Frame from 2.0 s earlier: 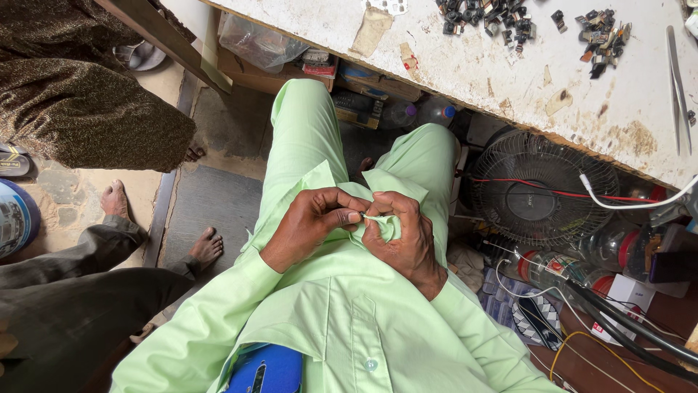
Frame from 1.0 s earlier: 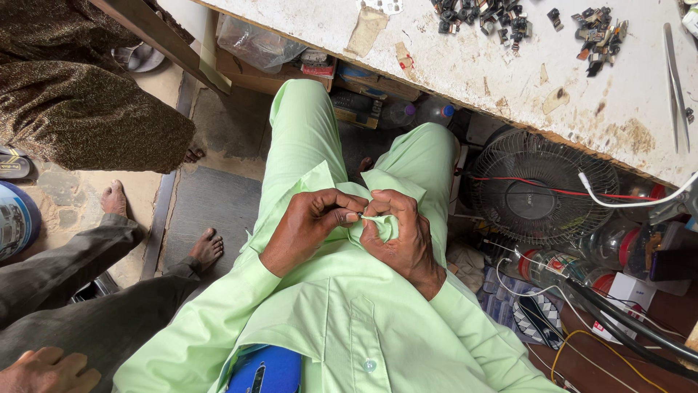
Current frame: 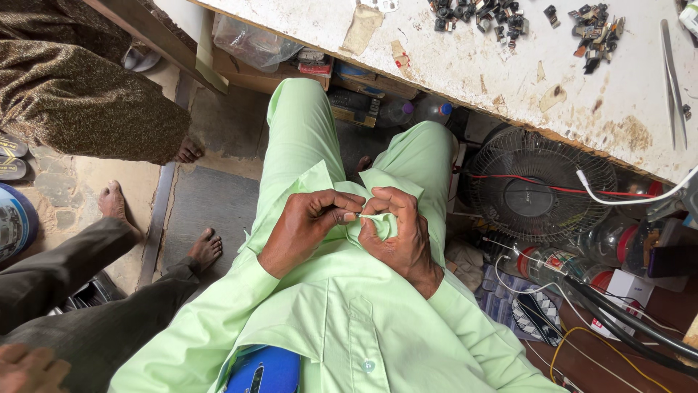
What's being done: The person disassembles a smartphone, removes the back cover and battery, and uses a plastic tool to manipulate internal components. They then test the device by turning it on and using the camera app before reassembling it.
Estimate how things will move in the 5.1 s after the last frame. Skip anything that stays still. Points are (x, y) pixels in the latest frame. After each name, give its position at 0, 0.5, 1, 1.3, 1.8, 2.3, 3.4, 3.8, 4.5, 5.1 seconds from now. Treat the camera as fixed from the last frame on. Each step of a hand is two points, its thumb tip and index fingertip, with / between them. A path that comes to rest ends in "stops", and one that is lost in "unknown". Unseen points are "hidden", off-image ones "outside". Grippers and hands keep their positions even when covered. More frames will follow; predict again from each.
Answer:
black smartphone with blue wallpaper: hidden hidden hidden hidden hidden hidden outside outside outside (448, 61)
left hand: (351, 215)/(359, 208) (349, 215)/(357, 211) (346, 204)/(355, 200) (350, 209)/(357, 206) (351, 210)/(359, 205) (386, 209)/(397, 175) (302, 167)/(285, 149) outside outside (485, 141)/outside
right hand: (363, 224)/(381, 188) (362, 224)/(381, 189) (371, 217)/(389, 191) (366, 216)/(369, 205) (372, 219)/(376, 201) (418, 212)/(443, 176) (657, 143)/outside (340, 192)/(348, 135) (409, 186)/(430, 148) (403, 202)/(466, 120)

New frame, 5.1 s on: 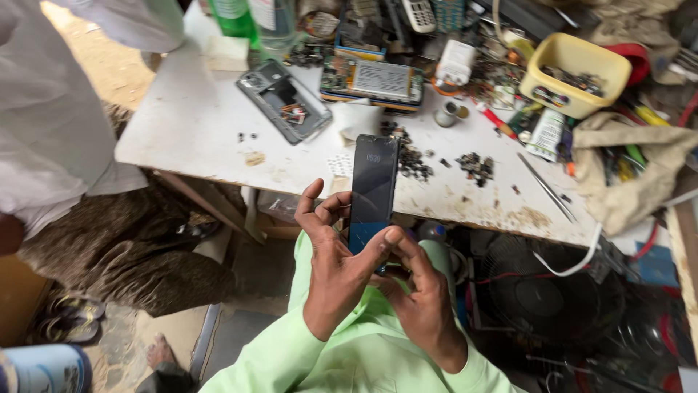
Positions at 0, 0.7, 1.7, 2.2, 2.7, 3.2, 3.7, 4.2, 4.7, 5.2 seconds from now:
black smartphone with blue wallpaper: (373, 196) (441, 162) (430, 141) (429, 142) (428, 143) (429, 142) (430, 144) (428, 144) (425, 142) (423, 140)
left hand: (390, 229)/(319, 181) (400, 156)/(460, 159) (391, 134)/(445, 133) (393, 135)/(444, 133) (391, 136)/(442, 132) (391, 135)/(442, 130) (392, 135)/(446, 133) (391, 135)/(443, 132) stops
right hand: (373, 279)/(397, 223) (455, 246)/(488, 202) (474, 186)/(477, 179) (467, 192)/(474, 181) (465, 192)/(469, 180) (477, 188)/(476, 179) (474, 191)/(479, 179) (476, 190)/(480, 178) (494, 199)/(482, 181) (550, 240)/(487, 220)

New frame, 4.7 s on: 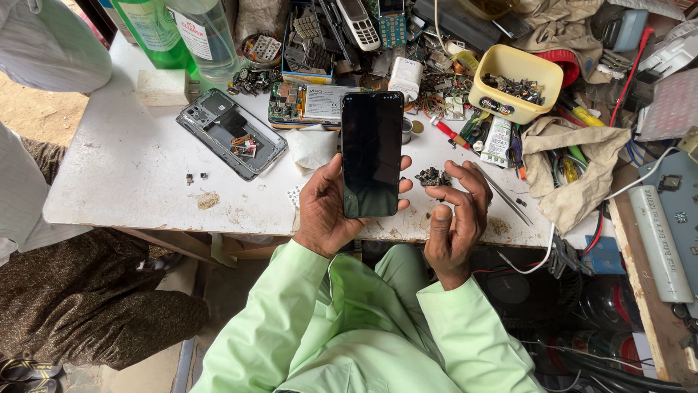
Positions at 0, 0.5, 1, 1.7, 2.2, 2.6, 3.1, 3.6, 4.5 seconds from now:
right hand: (442, 207)/(431, 188) (497, 240)/(440, 224) (475, 199)/(466, 197) (484, 218)/(466, 196) (480, 223)/(455, 199) (436, 205)/(437, 194) (442, 216)/(430, 195) (449, 229)/(425, 196) (424, 258)/(395, 213)

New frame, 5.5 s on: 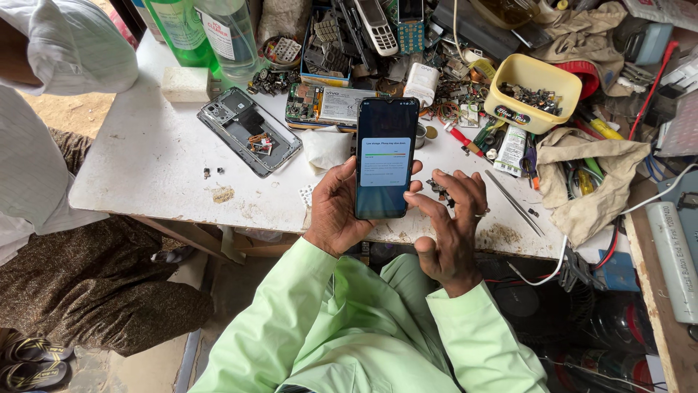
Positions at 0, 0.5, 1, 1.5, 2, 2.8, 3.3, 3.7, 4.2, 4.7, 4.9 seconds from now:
right hand: (421, 245)/(410, 196) (387, 244)/(383, 185) (426, 255)/(420, 207) (412, 261)/(410, 217) (406, 239)/(414, 221) (386, 259)/(379, 204) (382, 252)/(380, 196) (416, 251)/(417, 200) (392, 259)/(387, 212) (437, 257)/(426, 213) (443, 253)/(429, 214)

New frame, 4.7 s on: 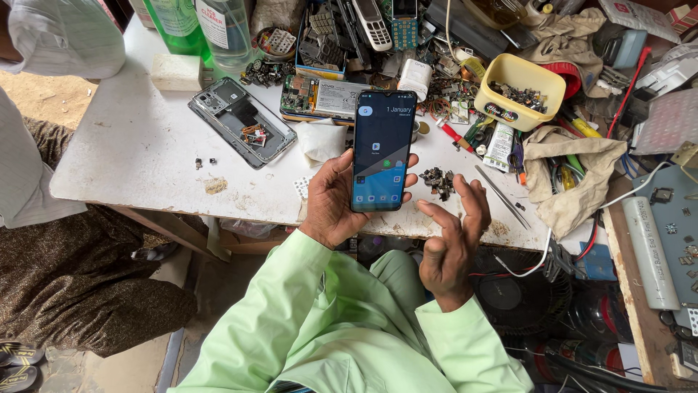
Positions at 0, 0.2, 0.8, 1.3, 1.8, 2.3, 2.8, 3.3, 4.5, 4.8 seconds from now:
left hand: (347, 150)/(395, 140) (349, 150)/(396, 142) (351, 151)/(399, 142) (350, 150)/(399, 142) (351, 151)/(399, 143) (350, 151)/(400, 144) (350, 150)/(402, 147) stops
right hand: (437, 243)/(424, 202) (442, 239)/(426, 203) (441, 240)/(425, 208) (439, 239)/(424, 207) (439, 239)/(425, 208) (439, 240)/(424, 208) (437, 239)/(424, 208) (433, 240)/(421, 208) (423, 243)/(413, 205) (419, 243)/(411, 205)

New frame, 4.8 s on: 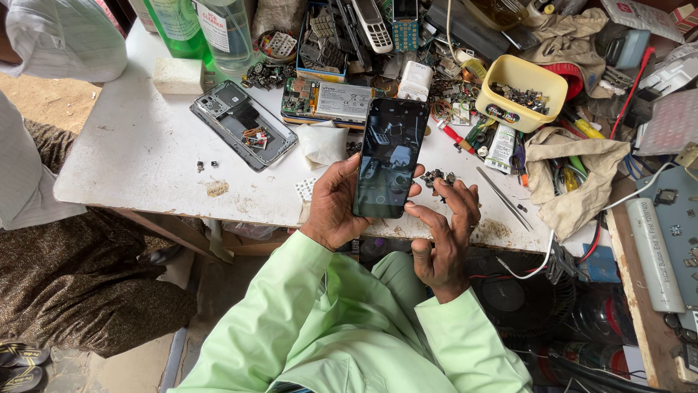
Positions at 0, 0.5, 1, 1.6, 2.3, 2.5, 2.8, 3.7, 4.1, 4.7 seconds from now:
right hand: (418, 245)/(410, 206) (407, 246)/(399, 204) (422, 241)/(415, 205) (417, 242)/(411, 206) (412, 244)/(402, 204) (411, 246)/(403, 202) (418, 243)/(408, 203) (421, 253)/(407, 222) (421, 253)/(407, 220) (406, 254)/(395, 216)

